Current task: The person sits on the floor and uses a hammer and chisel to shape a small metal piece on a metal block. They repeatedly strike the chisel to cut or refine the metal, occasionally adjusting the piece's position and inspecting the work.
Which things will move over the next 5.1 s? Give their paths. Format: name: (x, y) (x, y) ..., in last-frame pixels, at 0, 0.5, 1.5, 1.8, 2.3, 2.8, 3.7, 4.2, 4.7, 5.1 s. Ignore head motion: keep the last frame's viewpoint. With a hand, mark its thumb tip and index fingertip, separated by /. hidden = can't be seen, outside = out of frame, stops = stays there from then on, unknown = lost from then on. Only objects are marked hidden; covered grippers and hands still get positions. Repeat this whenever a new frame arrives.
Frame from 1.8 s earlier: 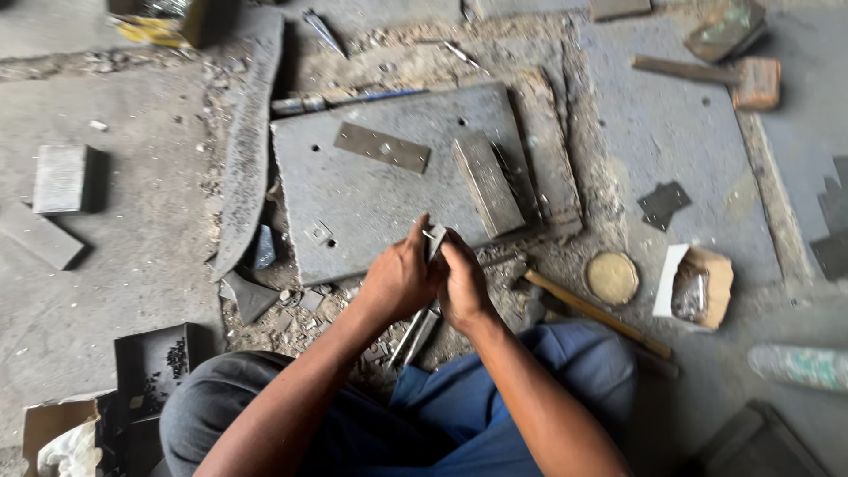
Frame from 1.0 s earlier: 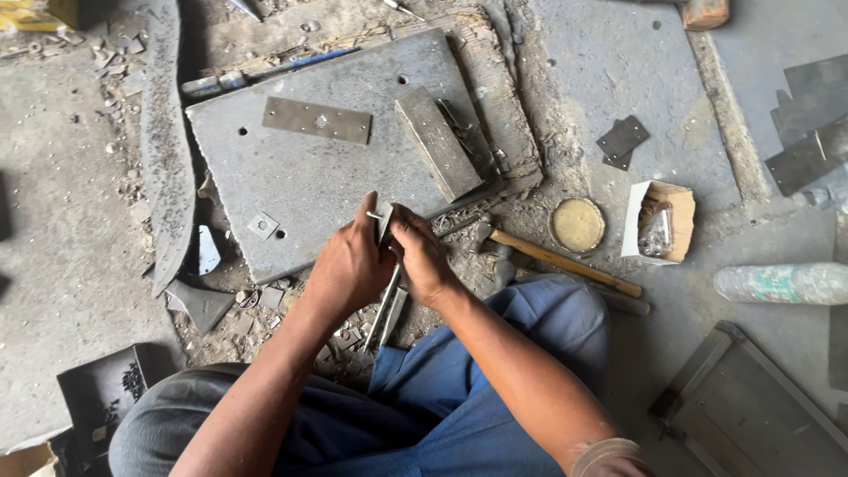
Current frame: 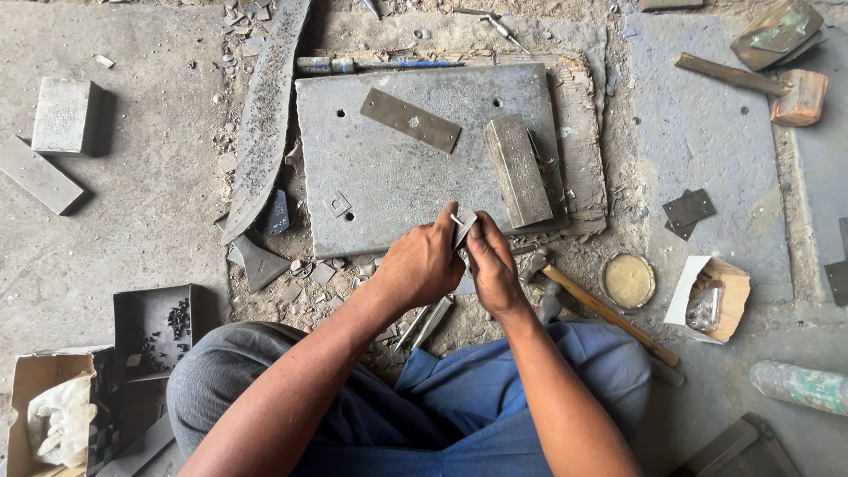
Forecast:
small tapered metal plate with pin: (462, 228) (467, 232) (465, 219) (348, 151) (298, 134) (304, 141) (330, 152) (356, 177) (355, 156) (367, 155)
long rectangular metal plate with holes: (411, 121) (411, 121) (411, 121) (400, 120) (345, 113) stops
rectangular steel block: (518, 171) (518, 171) (518, 171) (518, 171) (518, 171) (507, 162) (412, 165) stops
blue file with grey handle: (375, 65) (375, 65) (375, 65) (375, 65) (375, 65) (375, 65) (399, 57) (398, 31) (509, 94) (488, 192)
left hand: (448, 258)/(441, 201) (453, 259)/(444, 203) (458, 248)/(436, 195) (379, 149)/(340, 115) (329, 114)/(296, 89) (245, 106)/(289, 84) (286, 136)/(335, 125) (314, 144)/(367, 145) (317, 107)/(339, 96) (350, 96)/(382, 91)
right hand: (475, 230)/(455, 225) (477, 230)/(460, 236) (482, 218)/(463, 224) (437, 154)/(450, 128) (444, 154)/(476, 116) (491, 200)/(536, 167) (349, 65)/(349, 59) (370, 27)/(365, 13) (509, 103)/(529, 89) (508, 229)/(508, 220)

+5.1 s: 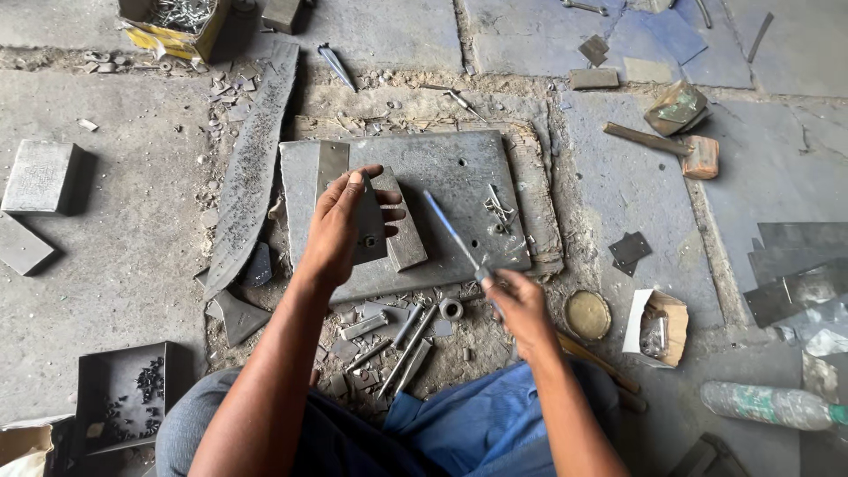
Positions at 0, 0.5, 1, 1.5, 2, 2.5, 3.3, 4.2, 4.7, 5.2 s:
small tapered metal plate with pin: (367, 223) (371, 230) (376, 243) (389, 236) (414, 241) (419, 241) (417, 234) (355, 231) (388, 249) (388, 256)
blue file with grey handle: (466, 252) (462, 312) (457, 314) (474, 329) (522, 333) (587, 338) (558, 315) (565, 281) (588, 220) (580, 226)
left hand: (355, 174)/(379, 169) (353, 173)/(398, 175) (370, 185)/(413, 189) (386, 204)/(418, 200) (422, 218)/(432, 209) (429, 217)/(436, 213) (411, 221)/(436, 210) (349, 201)/(374, 206) (352, 195)/(405, 199) (390, 227)/(396, 208)
right hand: (488, 284)/(487, 276) (517, 383)/(521, 348) (520, 384)/(524, 348) (538, 407)/(540, 365) (544, 399)/(546, 364) (564, 385)/(535, 371) (557, 392)/(561, 364) (555, 349)/(536, 330) (577, 258)/(591, 246) (551, 277)/(559, 263)

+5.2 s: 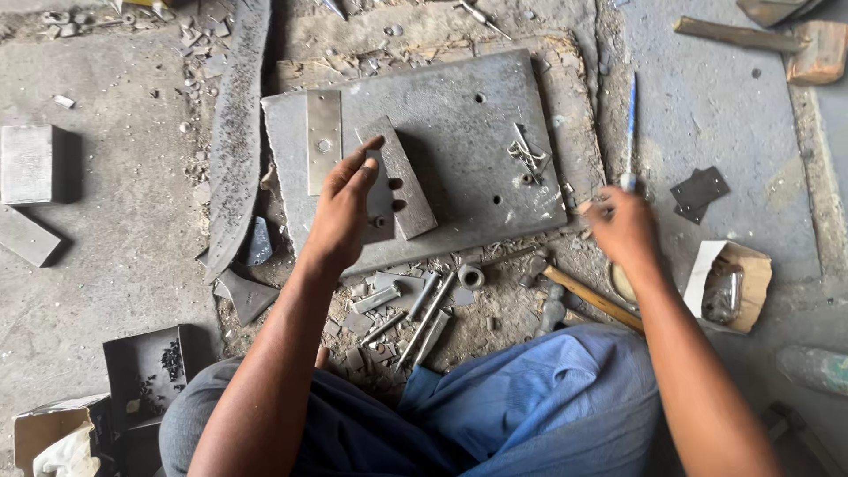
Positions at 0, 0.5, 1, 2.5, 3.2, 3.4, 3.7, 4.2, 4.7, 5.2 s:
small tapered metal plate with pin: (378, 201) (402, 194) (401, 192) (373, 188) (375, 188) (378, 186) (377, 186) (377, 188) (373, 185) (371, 138)
ball-peen hammer with wooden handle: (603, 303) (599, 300) (605, 313) (446, 257) (514, 233) (571, 213) (468, 253) (462, 261) (462, 250) (475, 237)
left hand: (375, 167)/(384, 142) (409, 206)/(413, 177) (401, 194)/(383, 147) (376, 192)/(352, 205) (383, 193)/(358, 205) (381, 190)/(358, 199) (379, 189)/(359, 196) (388, 189)/(360, 201) (383, 183)/(362, 195) (372, 138)/(359, 142)
right hand: (586, 210)/(598, 192) (547, 293)/(564, 275) (544, 287)/(561, 277) (443, 273)/(469, 227) (501, 259)/(533, 217) (536, 244)/(580, 202) (457, 269)/(474, 222) (458, 265)/(465, 225) (453, 261)/(462, 219) (448, 247)/(477, 209)

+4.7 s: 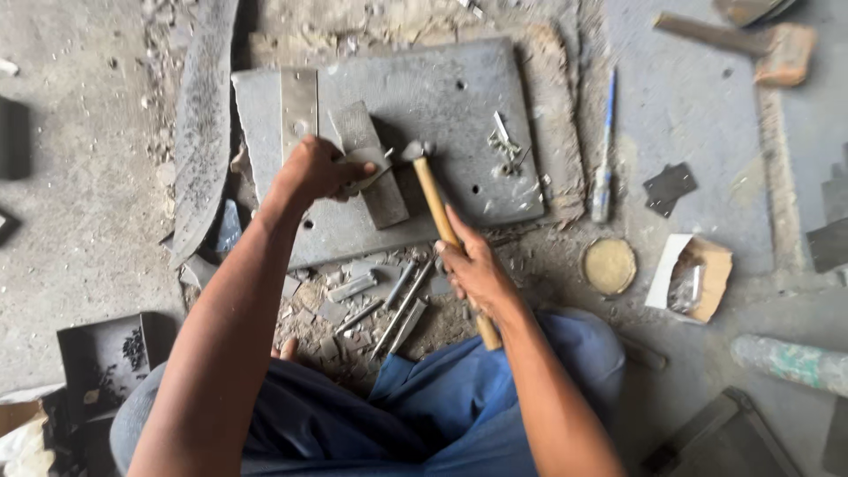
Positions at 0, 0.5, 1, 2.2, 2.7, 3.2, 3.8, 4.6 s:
small tapered metal plate with pin: (362, 170) (362, 121) (361, 131) (353, 172) (388, 216) stops
ball-peen hammer with wooden handle: (449, 238) (463, 225) (497, 247) (497, 247) (507, 285) (496, 252) (513, 236) (535, 228)
left hand: (372, 168)/(349, 180) (364, 122)/(349, 125) (346, 157)/(349, 132) (351, 165)/(350, 159) (380, 213)/(379, 201) (387, 204)/(380, 214) stops
right hand: (440, 249)/(449, 208) (434, 236)/(464, 200) (376, 176)/(410, 132) (390, 222)/(405, 191) (496, 295)/(502, 265) (491, 285)/(500, 229) (515, 265)/(521, 202) (512, 294)/(524, 249)

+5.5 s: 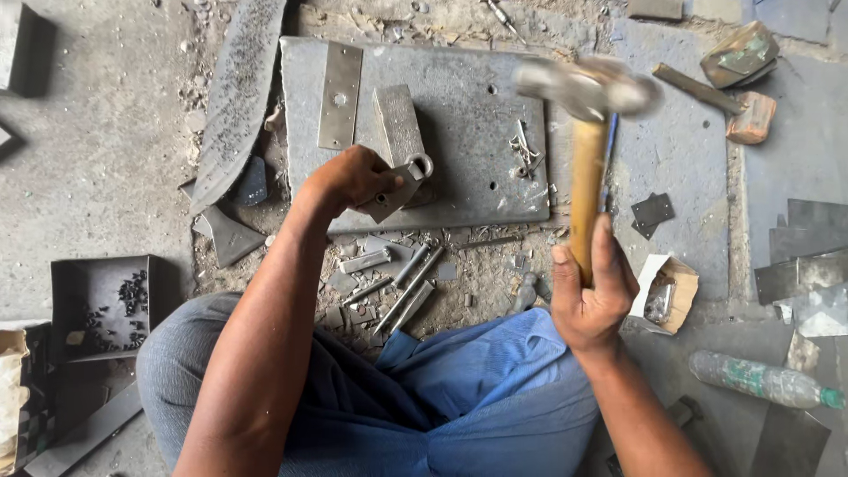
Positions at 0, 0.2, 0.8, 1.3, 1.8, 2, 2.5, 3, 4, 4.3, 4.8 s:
small tapered metal plate with pin: (394, 192) (394, 192) (397, 188) (393, 191) (389, 188) (387, 188) (393, 190) (414, 178) (402, 132) (399, 122) (385, 163)
ball-peen hammer with wooden handle: (584, 205) (496, 237) (559, 200) (492, 220) (488, 224) (497, 218) (518, 232) (511, 288) hidden hidden (508, 309)
left hand: (398, 185)/(391, 180) (402, 183)/(391, 182) (397, 176)/(390, 183) (397, 178)/(389, 184) (391, 177)/(384, 182) (392, 174)/(386, 179) (397, 179)/(387, 185) (419, 163)/(410, 171) (404, 137)/(403, 144) (381, 135)/(388, 122) (393, 167)/(364, 150)
right hand: (560, 252)/(598, 220) (518, 258)/(515, 220) (548, 245)/(573, 205) (509, 242)/(511, 199) (496, 249)/(490, 207) (501, 250)/(502, 207) (523, 261)/(521, 226) (505, 274)/(515, 243) (447, 186)/(459, 149) (437, 166)/(430, 138) (488, 285)/(481, 269)

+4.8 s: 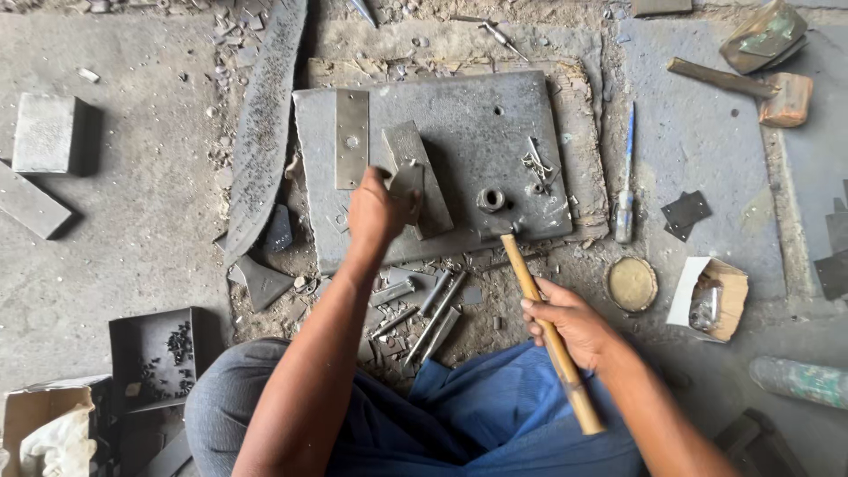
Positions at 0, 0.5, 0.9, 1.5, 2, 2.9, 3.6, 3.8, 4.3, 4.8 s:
small tapered metal plate with pin: (408, 188) (407, 193) (410, 194) (413, 193) (433, 189) (470, 252) (459, 254) (463, 234) (478, 217) (490, 233)
long rectangular metal plate with holes: (352, 139) (352, 139) (352, 139) (352, 139) (352, 139) (352, 139) (344, 111) (343, 109) (490, 198) (561, 251)
ball-peen hammer with wooden handle: (545, 325) (466, 236) (485, 211) (452, 230) (518, 340) (508, 328) stops
left hand: (416, 191)/(387, 178) (408, 183)/(393, 198) (411, 182)/(395, 197) (415, 178)/(397, 190) (439, 191)/(427, 183) (473, 265)/(478, 256) (340, 128)/(294, 115) (335, 126)/(302, 115) (422, 213)/(418, 179) (472, 256)/(471, 222)
right hand: (522, 301)/(515, 282) (453, 235)/(463, 192) (469, 234)/(479, 192) (449, 220)/(456, 177) (498, 307)/(497, 285) (485, 239)/(487, 223) (474, 234)/(472, 222) (489, 227)/(487, 219) (504, 226)/(506, 210) (505, 236)/(505, 222)

